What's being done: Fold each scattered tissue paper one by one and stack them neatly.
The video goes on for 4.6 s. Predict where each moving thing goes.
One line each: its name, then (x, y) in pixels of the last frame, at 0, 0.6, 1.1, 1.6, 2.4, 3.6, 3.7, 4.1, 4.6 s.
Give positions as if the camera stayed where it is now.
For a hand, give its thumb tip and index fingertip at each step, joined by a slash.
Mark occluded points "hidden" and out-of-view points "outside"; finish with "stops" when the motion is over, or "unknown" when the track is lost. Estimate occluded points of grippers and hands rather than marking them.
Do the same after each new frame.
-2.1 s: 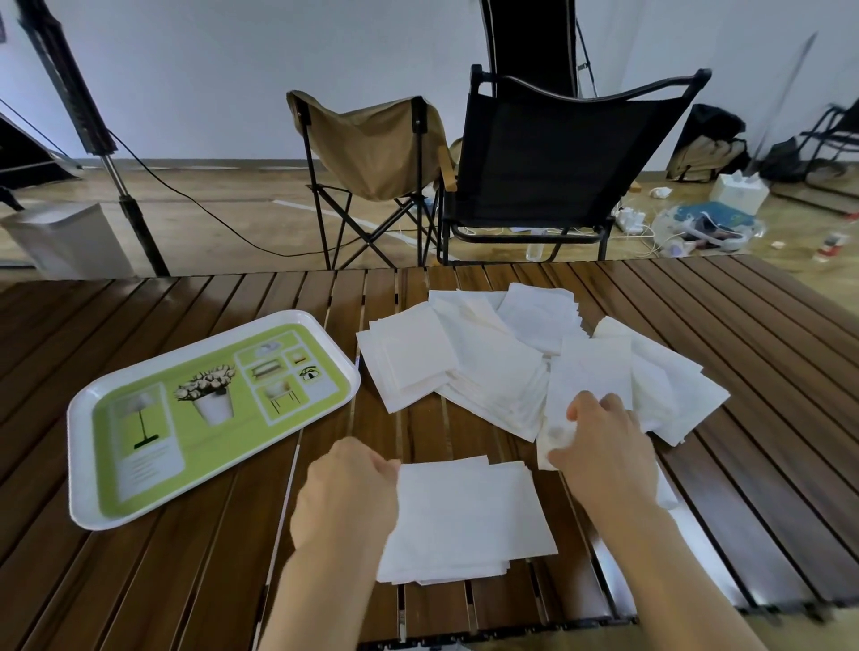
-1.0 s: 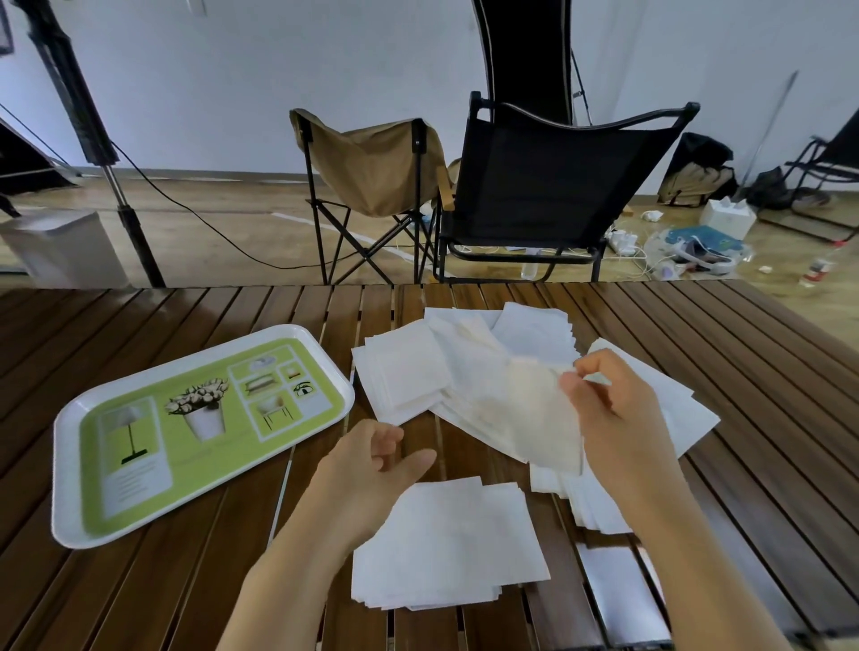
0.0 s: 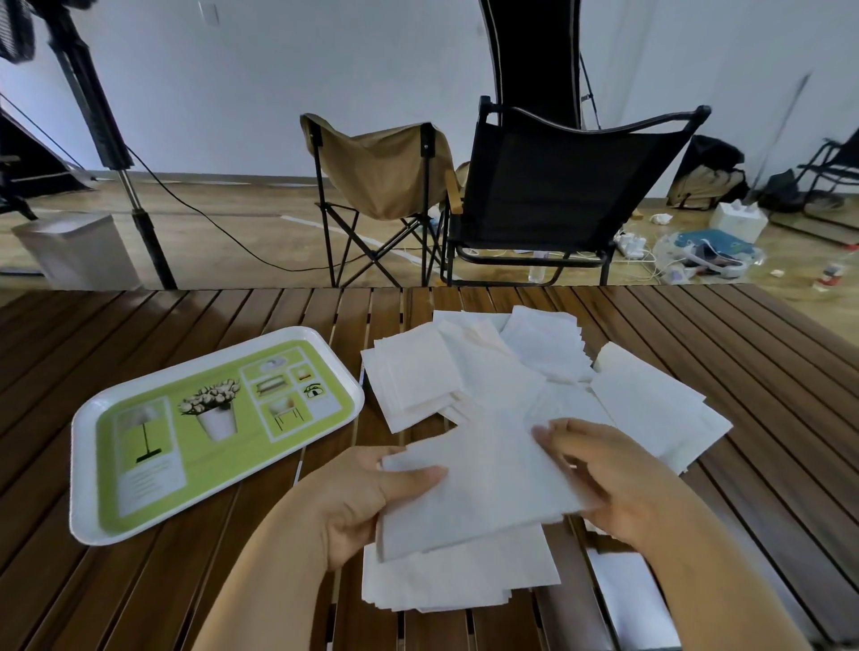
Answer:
white tissue: (476, 486) (454, 544) (452, 548) (459, 546) (459, 546) hidden hidden hidden hidden
white tissue: hidden (609, 457) (609, 457) (591, 452) (602, 478) (490, 492) (483, 497) (463, 532) (457, 538)
left hand: (446, 486)/(444, 475) (406, 526)/(386, 523) (394, 529)/(347, 530) (381, 503)/(381, 486) (397, 477)/(405, 477) (440, 447)/(445, 453) (426, 459)/(434, 455) (376, 512)/(376, 490) (366, 512)/(372, 502)
right hand: (528, 438)/(524, 445) (521, 520)/(519, 500) (519, 526)/(531, 506) (579, 487)/(599, 470) (591, 472)/(613, 495) (518, 468)/(515, 454) (519, 482)/(516, 454) (524, 507)/(515, 473) (510, 511)/(525, 500)

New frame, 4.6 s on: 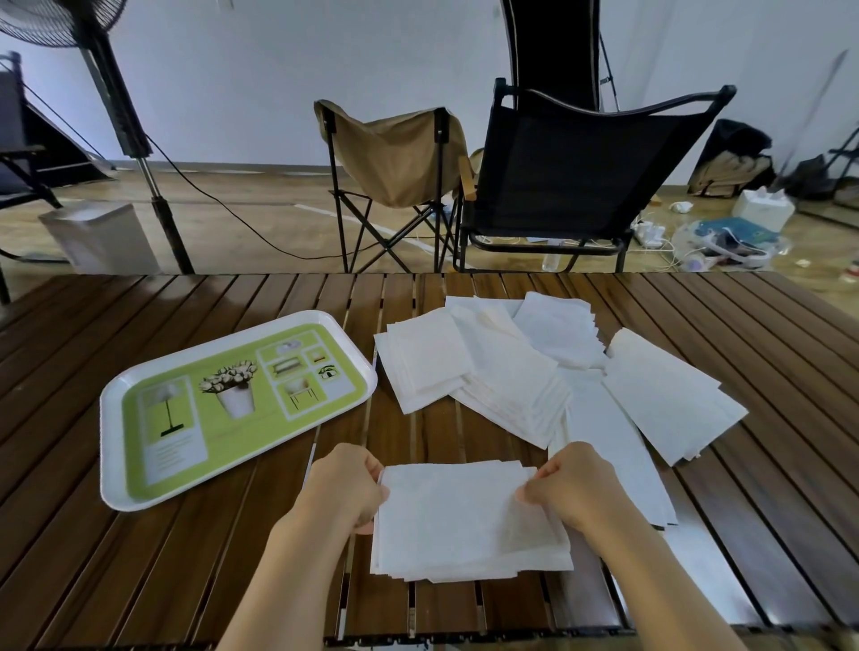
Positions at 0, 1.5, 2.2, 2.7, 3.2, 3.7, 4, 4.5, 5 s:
white tissue: (608, 440) (595, 431) (601, 435) (602, 445) (521, 447) (467, 518) stops
white tissue: hidden hidden hidden hidden hidden (615, 448) (615, 448) (597, 436) (589, 459)
left hand: (379, 487)/(385, 477) (396, 474)/(396, 478) (391, 490)/(376, 492) (438, 461)/(425, 443) (453, 420)/(456, 443) (408, 502)/(390, 489) (406, 511)/(380, 506) (376, 477)/(355, 477) (425, 461)/(410, 436)
right hand: (519, 490)/(534, 480) (581, 463)/(586, 464) (605, 477)/(607, 483) (604, 407)/(594, 419) (570, 385)/(572, 422) (526, 504)/(532, 479) (524, 507)/(534, 485) (583, 463)/(609, 447) (593, 403)/(592, 408)

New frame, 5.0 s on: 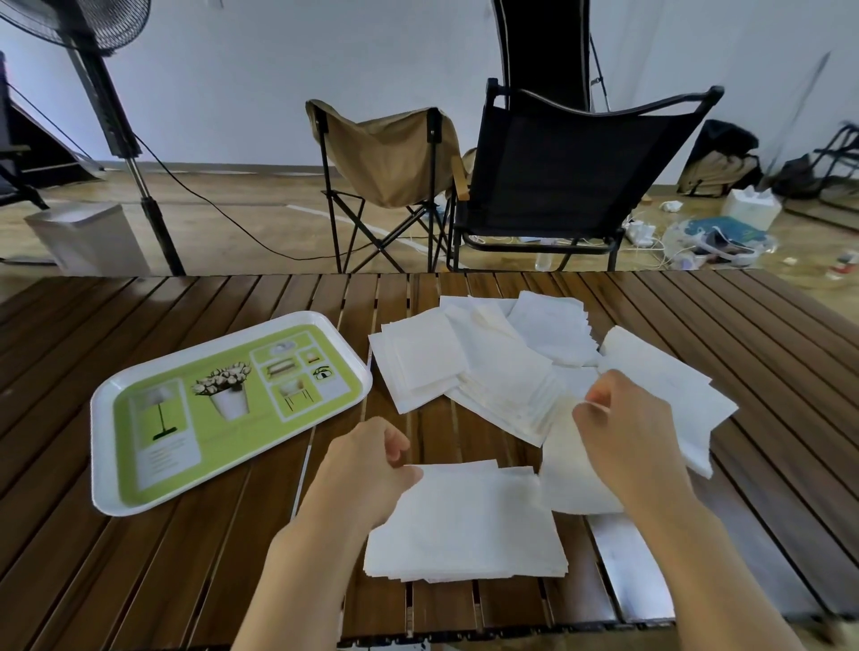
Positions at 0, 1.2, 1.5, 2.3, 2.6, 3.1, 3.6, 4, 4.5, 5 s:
white tissue: (584, 456) (479, 436) (479, 459) (470, 512) (465, 522) (465, 523) (468, 522) (468, 522) hidden hidden
white tissue: (682, 423) (682, 423) (682, 423) (682, 423) (682, 423) (682, 423) (651, 439) (586, 447) (491, 463) (461, 526)
left hand: (421, 461)/(406, 436) (417, 436)/(438, 419) (418, 426)/(433, 429) (409, 474)/(416, 468) (410, 474)/(404, 474) (406, 473)/(381, 465) (431, 450)/(429, 449) (427, 442)/(427, 436) (463, 461)/(458, 445) (435, 491)/(426, 472)
right hand: (587, 401)/(586, 405) (531, 424)/(516, 401) (547, 441)/(533, 439) (521, 506)/(514, 479) (523, 508)/(521, 484) (525, 492)/(546, 480) (586, 434)/(612, 441) (594, 408)/(591, 413) (524, 428)/(522, 422) (512, 514)/(513, 494)

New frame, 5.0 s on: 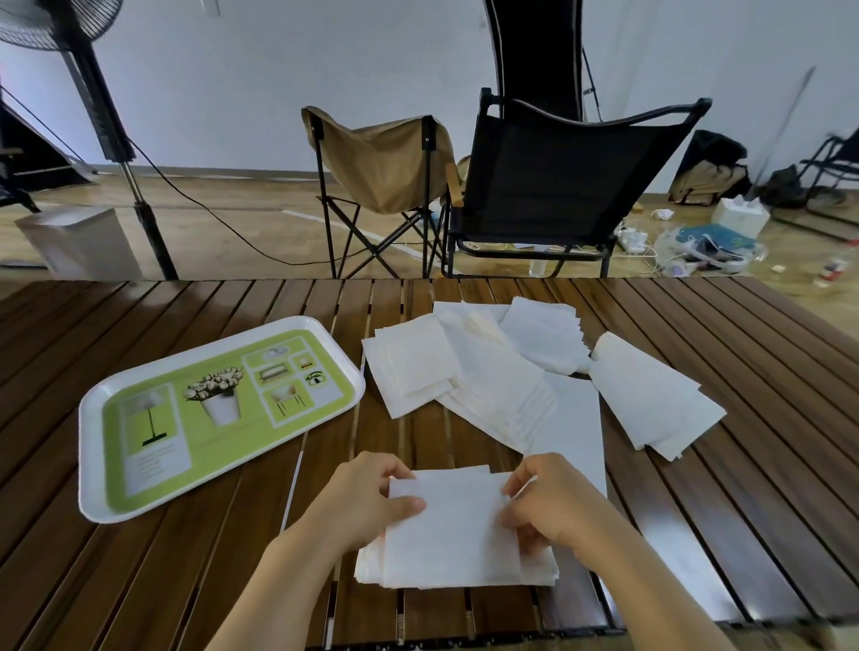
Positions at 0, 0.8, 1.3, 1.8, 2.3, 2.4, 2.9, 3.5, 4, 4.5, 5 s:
white tissue: (569, 427) (568, 411) (564, 428) (562, 428) (557, 374) (526, 400) (461, 490) (455, 527) (456, 530) (457, 537) (457, 537)
white tissue: hidden hidden hidden hidden hidden hidden (569, 408) (569, 408) (564, 433) (570, 427) (464, 441)
left hand: (427, 496)/(418, 477) (420, 460)/(406, 456) (410, 451)/(416, 453) (412, 455)/(418, 453) (432, 419)/(407, 391) (434, 399)/(396, 372) (416, 462)/(414, 471) (396, 493)/(386, 504) (392, 476)/(374, 498) (391, 433)/(379, 441) (443, 424)/(422, 409)
right hand: (504, 519)/(505, 499) (523, 452)/(541, 406) (570, 464)/(603, 448) (584, 462)/(592, 448) (589, 355)/(588, 357) (558, 358)/(553, 359) (506, 469)/(512, 464) (531, 468)/(531, 470) (571, 462)/(614, 459) (602, 402)/(606, 406) (496, 397)/(507, 414)

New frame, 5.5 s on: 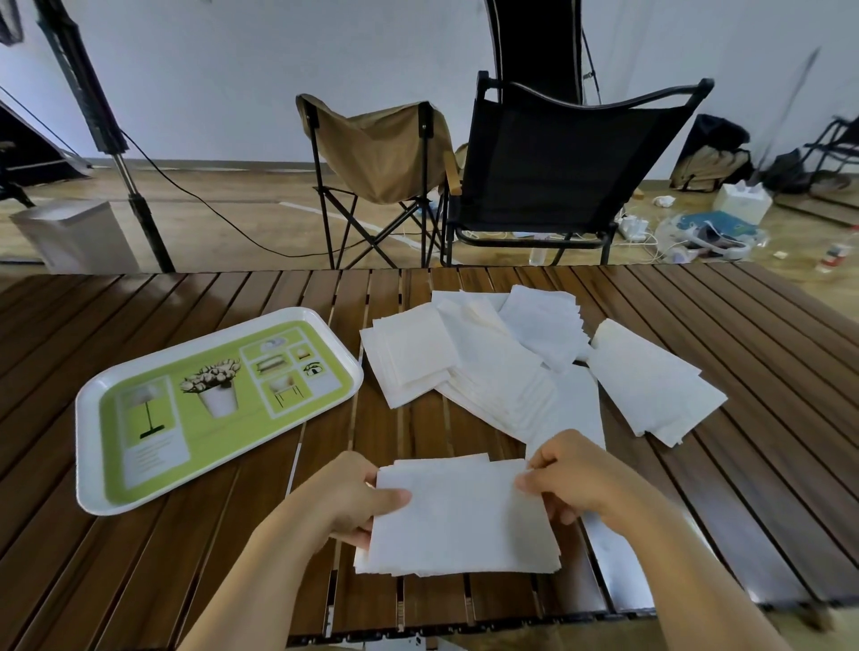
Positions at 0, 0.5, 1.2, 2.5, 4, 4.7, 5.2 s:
white tissue: (570, 405) (564, 414) (563, 423) (464, 493) (454, 520) (454, 520) hidden
white tissue: hidden hidden hidden (572, 397) (564, 424) (464, 419) (456, 506)
left hand: (407, 493)/(399, 496) (400, 491)/(379, 502) (393, 469)/(372, 492) (410, 478)/(406, 480) (375, 420)/(360, 461) (378, 366)/(404, 390) (404, 482)/(397, 482)
right hand: (517, 480)/(531, 489) (548, 448)/(564, 456) (583, 440)/(581, 442) (513, 470)/(523, 465) (578, 433)/(581, 422) (509, 398)/(501, 363) (510, 482)/(515, 472)

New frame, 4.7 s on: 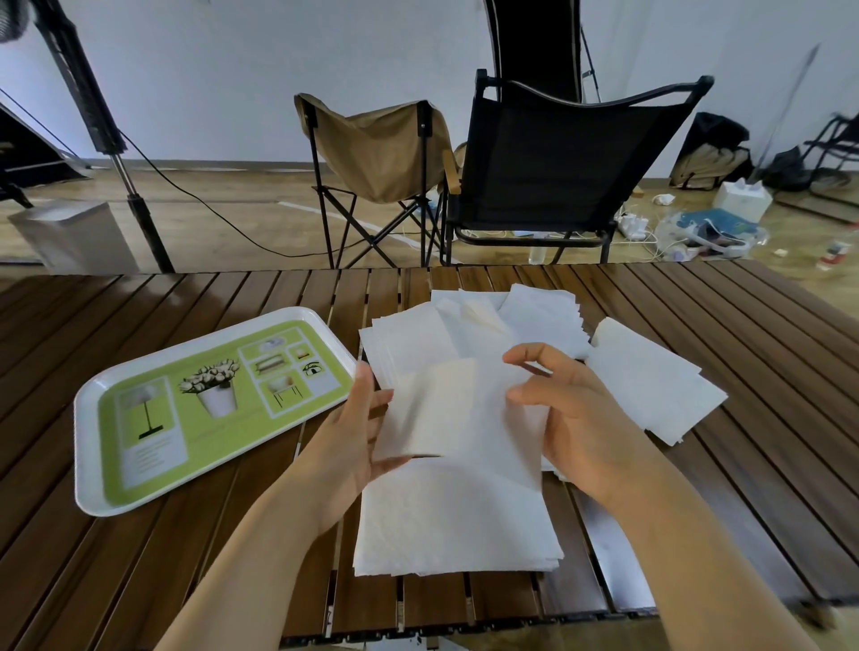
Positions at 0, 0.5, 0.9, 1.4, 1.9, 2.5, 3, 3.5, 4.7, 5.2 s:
white tissue: (463, 419) (456, 506) (454, 514) (454, 522) (454, 522) (454, 522) (454, 522) hidden hidden hidden
white tissue: hidden (573, 404) (573, 404) (569, 420) (559, 409) (443, 462) (432, 400) (457, 495) (462, 507) (468, 505)
white tissue: hidden hidden hidden hidden hidden (573, 389) (573, 389) (573, 389) (575, 411) (569, 418)
stack of folded white tissues: (456, 523) (456, 523) (456, 523) (456, 523) (456, 523) (456, 523) (456, 523) (456, 523) (465, 513) (471, 509)
left hand: (376, 365)/(404, 389) (404, 482)/(396, 481) (397, 491)/(367, 501) (396, 430)/(380, 444) (399, 401)/(406, 428) (354, 374)/(411, 419) (402, 398)/(416, 384) (410, 466)/(406, 480) (401, 491)/(374, 500) (390, 458)/(380, 489)
right hand: (509, 397)/(500, 361) (510, 482)/(515, 471) (512, 483)/(522, 474) (571, 456)/(582, 449) (561, 376)/(565, 368) (499, 472)/(507, 463) (509, 397)/(490, 403) (515, 498)/(509, 465) (562, 441)/(584, 445) (576, 450)/(598, 429)

